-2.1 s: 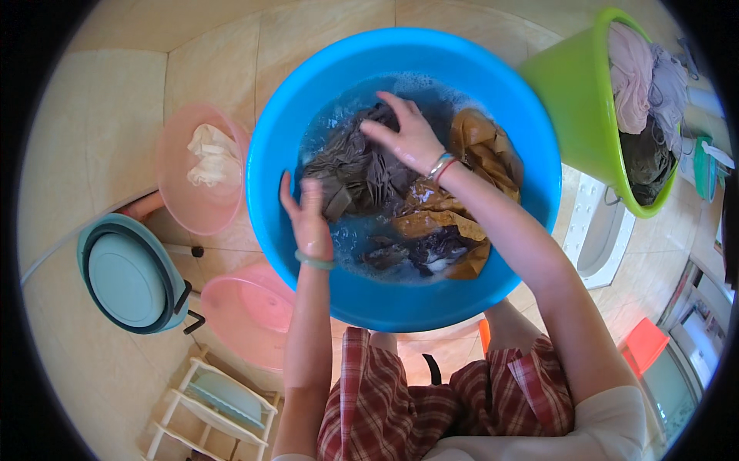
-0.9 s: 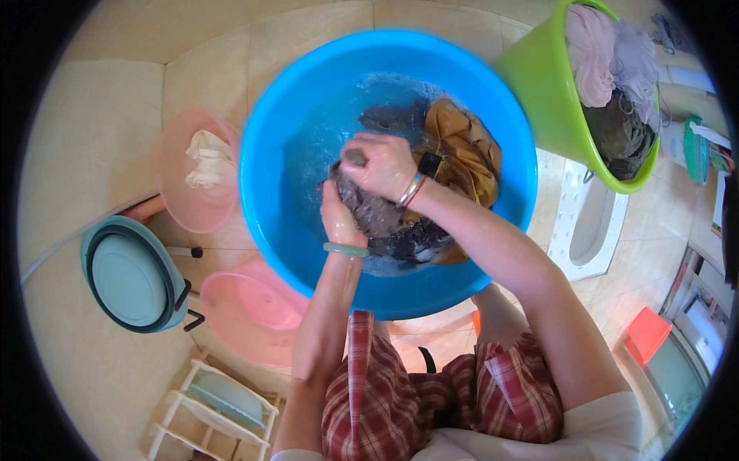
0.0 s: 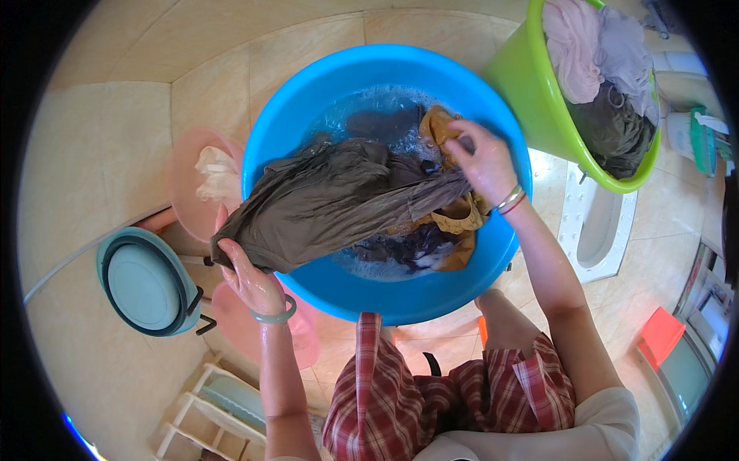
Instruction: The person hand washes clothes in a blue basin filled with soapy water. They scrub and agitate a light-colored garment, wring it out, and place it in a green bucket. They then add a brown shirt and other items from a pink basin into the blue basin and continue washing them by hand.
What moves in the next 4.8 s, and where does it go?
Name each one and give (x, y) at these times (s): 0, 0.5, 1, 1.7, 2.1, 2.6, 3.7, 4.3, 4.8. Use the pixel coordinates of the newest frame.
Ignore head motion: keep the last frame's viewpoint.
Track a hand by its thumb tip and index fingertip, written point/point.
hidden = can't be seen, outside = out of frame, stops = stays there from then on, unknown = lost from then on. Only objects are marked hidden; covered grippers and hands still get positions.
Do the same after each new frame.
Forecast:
dark gray-brown garment: (329, 202) (302, 255) (351, 208) (363, 195) (353, 201) (356, 204) (359, 212) (364, 199) (360, 201)
left hand: (218, 239)/(224, 208) (187, 251)/(206, 210) (331, 200)/(305, 172) (300, 195)/(327, 178) (293, 194)/(314, 180) (305, 178)/(334, 168) (308, 186)/(328, 173) (299, 190)/(324, 187) (322, 188)/(314, 165)
right hand: (449, 146)/(451, 127) (366, 215)/(356, 196) (355, 169)/(347, 154) (284, 243)/(299, 240) (352, 147)/(361, 145) (313, 278)/(324, 266) (341, 174)/(346, 160) (288, 234)/(302, 234) (381, 194)/(363, 156)

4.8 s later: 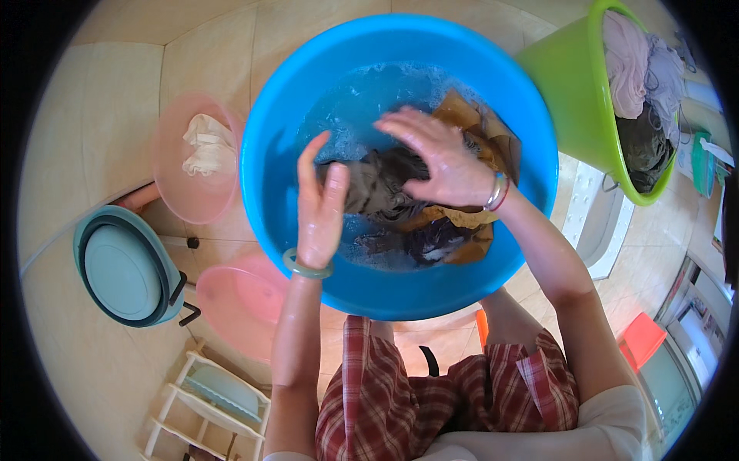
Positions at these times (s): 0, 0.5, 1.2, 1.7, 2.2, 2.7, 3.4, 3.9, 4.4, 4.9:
dark gray-brown garment: (379, 184) (381, 152) (381, 179) (382, 199) (364, 187) (394, 171) (361, 183) (238, 227) (309, 229) (348, 150)
left hand: (338, 166)/(327, 139) (329, 170)/(319, 160) (310, 158)/(336, 149) (334, 175)/(351, 165) (317, 166)/(330, 151) (332, 166)/(316, 183) (288, 231)/(293, 209) (141, 387)/(138, 326) (232, 392)/(202, 309) (299, 207)/(294, 187)
right hand: (401, 179)/(384, 134) (401, 82)/(407, 70) (326, 278)/(331, 257) (358, 143)/(367, 149) (354, 151)/(351, 149) (305, 203)/(320, 203) (327, 284)/(316, 257) (368, 152)/(364, 124) (405, 125)/(389, 121) (401, 93)/(400, 74)

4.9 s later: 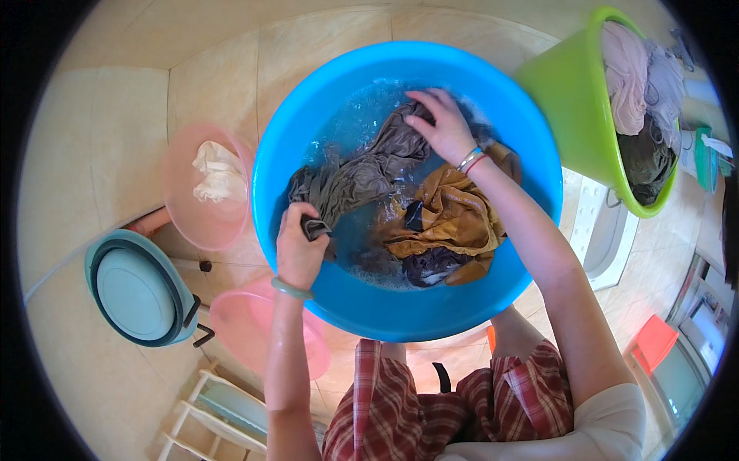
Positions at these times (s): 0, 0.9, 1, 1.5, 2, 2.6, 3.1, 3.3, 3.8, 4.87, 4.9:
dark gray-brown garment: (360, 175) (351, 179) (342, 166) (361, 170) (353, 195) (358, 162) (354, 196) (351, 203) (360, 193) (353, 188) (351, 186)
left hand: (315, 231)/(309, 212) (319, 190)/(342, 176) (322, 195)/(340, 178) (319, 181)/(336, 163) (304, 178)/(340, 161) (316, 184)/(327, 170) (326, 168)/(358, 158) (311, 178)/(354, 179) (319, 174)/(335, 161) (318, 179)/(344, 163) (315, 181)/(338, 163)
right hand: (411, 116)/(409, 97) (304, 251)/(318, 249) (311, 219)/(320, 223) (393, 151)/(399, 137) (310, 293)/(317, 280) (390, 128)/(399, 104) (335, 275)/(340, 260) (324, 306)/(326, 296) (367, 152)/(375, 151) (316, 286)/(321, 281) (312, 281)/(320, 278)

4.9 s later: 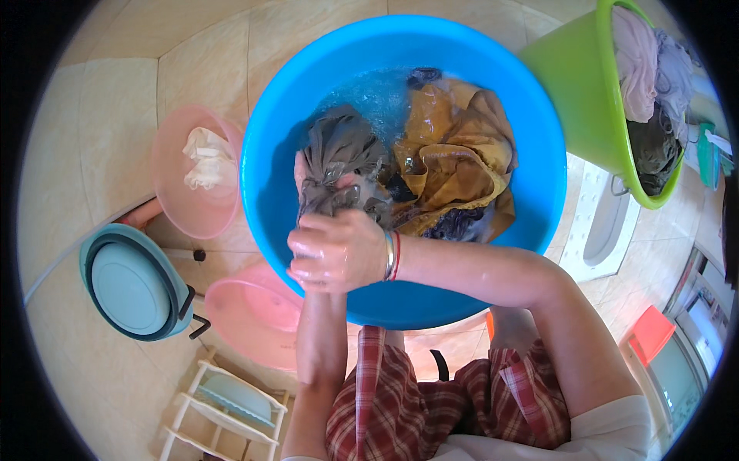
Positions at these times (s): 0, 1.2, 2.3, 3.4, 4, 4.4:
dark gray-brown garment: (343, 171) (356, 215) (419, 208) (408, 211) (418, 212) (430, 249)
left hand: (305, 167)/(330, 147) (340, 213)/(353, 186) (403, 210)/(424, 192) (353, 186)/(374, 177) (426, 225)/(423, 214) (460, 286)/(469, 292)
right hand: (303, 272)/(312, 268) (391, 252)/(384, 216) (440, 151)/(425, 107) (422, 216)/(435, 193) (417, 170)/(401, 179) (386, 222)/(402, 235)

